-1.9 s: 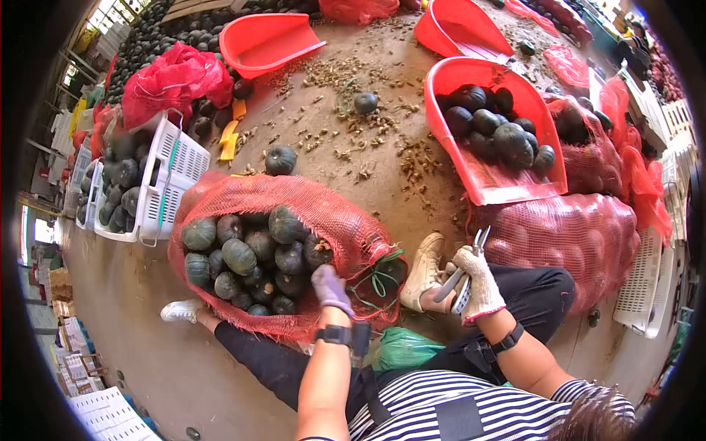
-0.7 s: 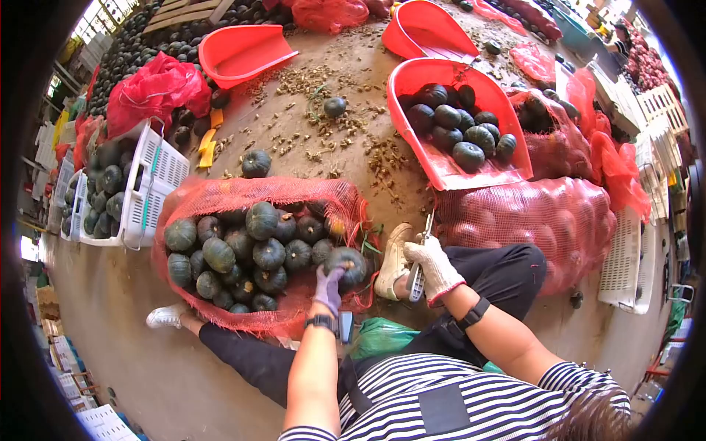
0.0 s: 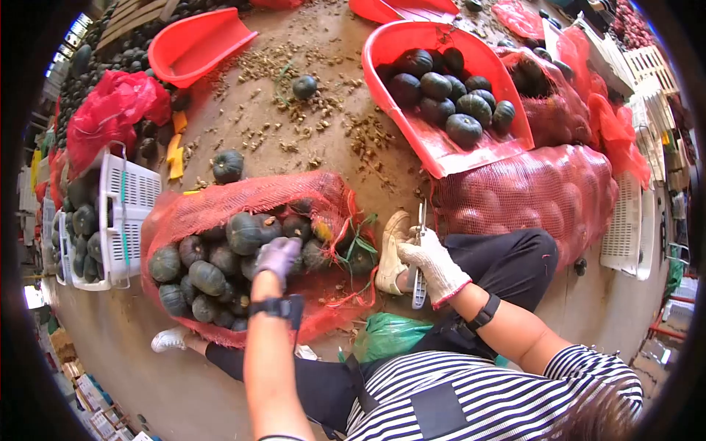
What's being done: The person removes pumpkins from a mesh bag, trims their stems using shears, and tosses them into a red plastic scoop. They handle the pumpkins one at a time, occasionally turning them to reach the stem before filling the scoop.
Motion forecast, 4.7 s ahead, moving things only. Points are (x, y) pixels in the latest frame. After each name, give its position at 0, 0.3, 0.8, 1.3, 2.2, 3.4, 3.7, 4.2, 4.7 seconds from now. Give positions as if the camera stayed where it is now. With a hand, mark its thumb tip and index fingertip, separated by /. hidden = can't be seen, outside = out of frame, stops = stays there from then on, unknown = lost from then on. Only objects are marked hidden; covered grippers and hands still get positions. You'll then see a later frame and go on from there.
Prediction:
metal shears: (420, 259) (419, 259) (393, 272) (370, 318) (412, 281) (419, 265) (409, 270) stops
dark green pumpkin: (317, 255) (324, 264) (291, 345) (340, 318) (456, 93) hidden hidden hidden hidden
dark green pumpkin: (244, 233) (244, 233) (244, 233) (244, 233) (244, 233) (432, 106) (460, 64) stops
dark green pumpkin: (257, 266) (257, 266) (257, 266) (257, 266) (257, 266) (257, 266) (258, 263) (307, 241) (437, 96)
left hand: (295, 242)/(290, 245) (343, 264)/(319, 252) (260, 345)/(277, 314) (311, 315)/(319, 288) (383, 241)/(373, 178) (356, 253)/(354, 211) (282, 270)/(253, 250) (269, 249)/(314, 227) (308, 262)/(278, 243)
right hand: (399, 249)/(409, 231) (400, 247)/(407, 234) (385, 296)/(384, 269) (383, 337)/(379, 324) (395, 260)/(394, 255) (400, 261)/(415, 235) (389, 273)/(408, 244) (391, 273)/(407, 246) (389, 273)/(405, 250)

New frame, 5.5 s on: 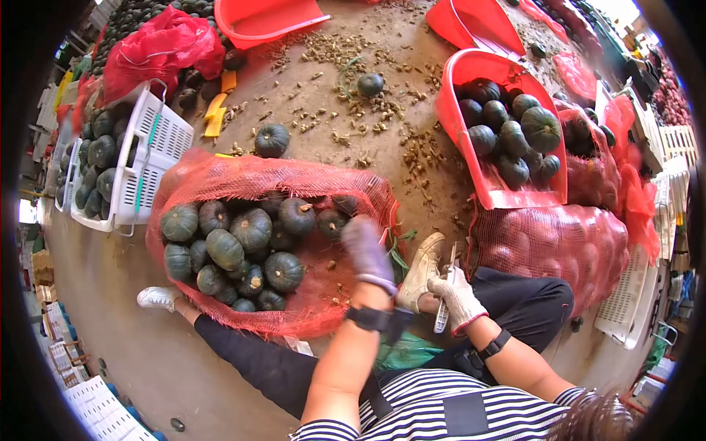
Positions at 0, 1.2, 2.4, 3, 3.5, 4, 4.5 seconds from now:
metal shears: (448, 289) (405, 305) (492, 267) (477, 283) (473, 294) (473, 274) (472, 274)
dark green pumpkin: (541, 129) (512, 137) stops
dark green pumpkin: hidden (372, 288) (552, 132) stops
dark green pumpkin: hidden hidden (372, 270) (341, 317) (496, 120) (463, 82) (463, 82)
dark green pumpkin: (331, 223) (331, 223) (331, 223) (331, 223) (331, 223) (331, 222) (356, 249)
left hand: (368, 221)/(361, 223) (370, 290)/(366, 272) (392, 270)/(369, 260) (322, 325)/(369, 297) (501, 202)/(546, 163) (352, 222)/(324, 203) (346, 229)/(366, 221)
right hand: (431, 280)/(441, 269) (416, 326)/(421, 309) (487, 253)/(490, 245) (472, 267)/(477, 254) (479, 261)/(476, 256) (463, 260)/(469, 252) (461, 259)/(469, 255)

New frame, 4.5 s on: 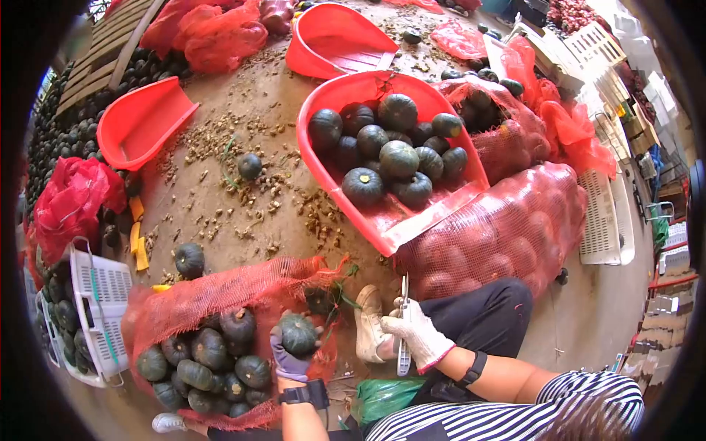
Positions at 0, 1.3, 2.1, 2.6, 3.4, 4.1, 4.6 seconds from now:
metal shears: (404, 325) (404, 327) (405, 324) (398, 316) (377, 359) (373, 390) (374, 372)
dark green pumpkin: (297, 334) (351, 103) stops
green pumpkin with yellow patch: (320, 300) (332, 332) hidden hidden hidden hidden hidden
dark green pumpkin: hidden hidden hidden (296, 333) outside (301, 424) (329, 409)
left hand: (271, 331)/(290, 312) (347, 334)/(312, 330) (307, 286)/(287, 284) (318, 329)/(289, 319) outside/(264, 440) (273, 439)/(303, 409) (328, 401)/(333, 396)
right hand: (383, 321)/(397, 305) (385, 321)/(395, 303) (383, 324)/(397, 302) (380, 311)/(389, 293) (370, 375)/(363, 345) (369, 408)/(361, 391) (366, 390)/(366, 361)

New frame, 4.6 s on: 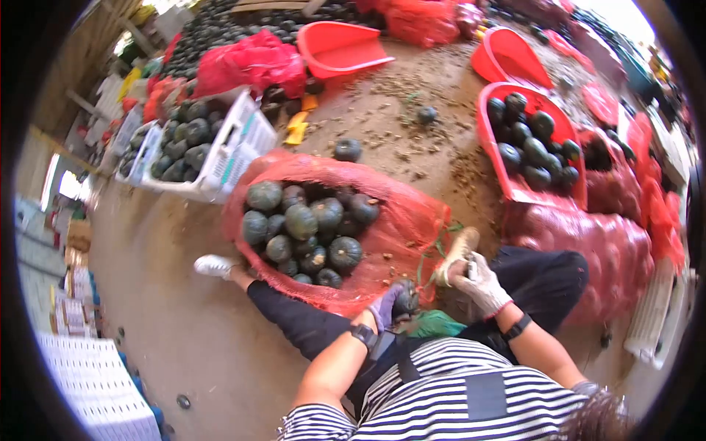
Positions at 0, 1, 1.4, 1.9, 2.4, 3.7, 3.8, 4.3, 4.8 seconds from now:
metal shears: (468, 268) (431, 258) (410, 275) (482, 220) (502, 225) (495, 223) (474, 228) (401, 271) (407, 276)
green striped pumpkin: hidden (298, 271) (344, 283) (489, 194) hidden hidden hidden hidden hidden
grey-green pumpkin: (301, 222) (301, 222) (301, 222) (301, 222) (298, 216) (578, 194) stops
dark green pumpkin: hidden hidden hidden hidden hidden (319, 246) (329, 251) (374, 269) (368, 276)
left hand: (407, 289)/(413, 288) (269, 272)/(290, 253) (318, 276)/(342, 262) (345, 266)/(357, 261) (315, 214)/(280, 210) (322, 238)/(322, 233) (306, 243)/(333, 235) (345, 256)/(372, 250) (340, 265)/(367, 260)
right hand: (454, 279)/(465, 258) (417, 274)/(427, 257) (399, 296)/(405, 272) (497, 193)/(491, 186) (515, 201)/(512, 203) (485, 206)/(491, 200) (464, 229)/(469, 216) (412, 286)/(409, 272) (413, 296)/(411, 274)

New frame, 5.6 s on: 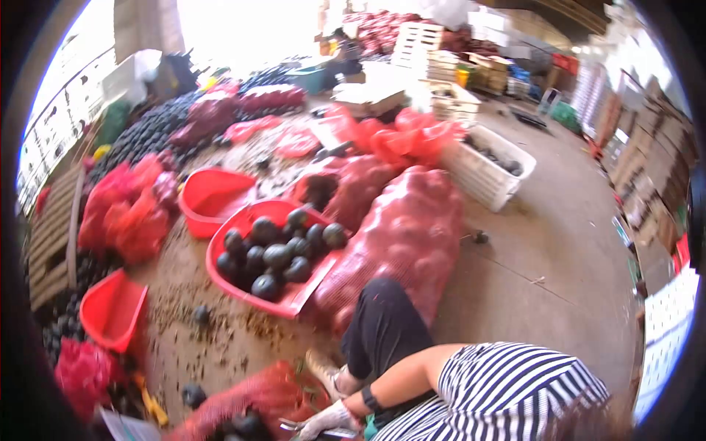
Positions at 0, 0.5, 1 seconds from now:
metal shears: (303, 427) (341, 349) (395, 218)

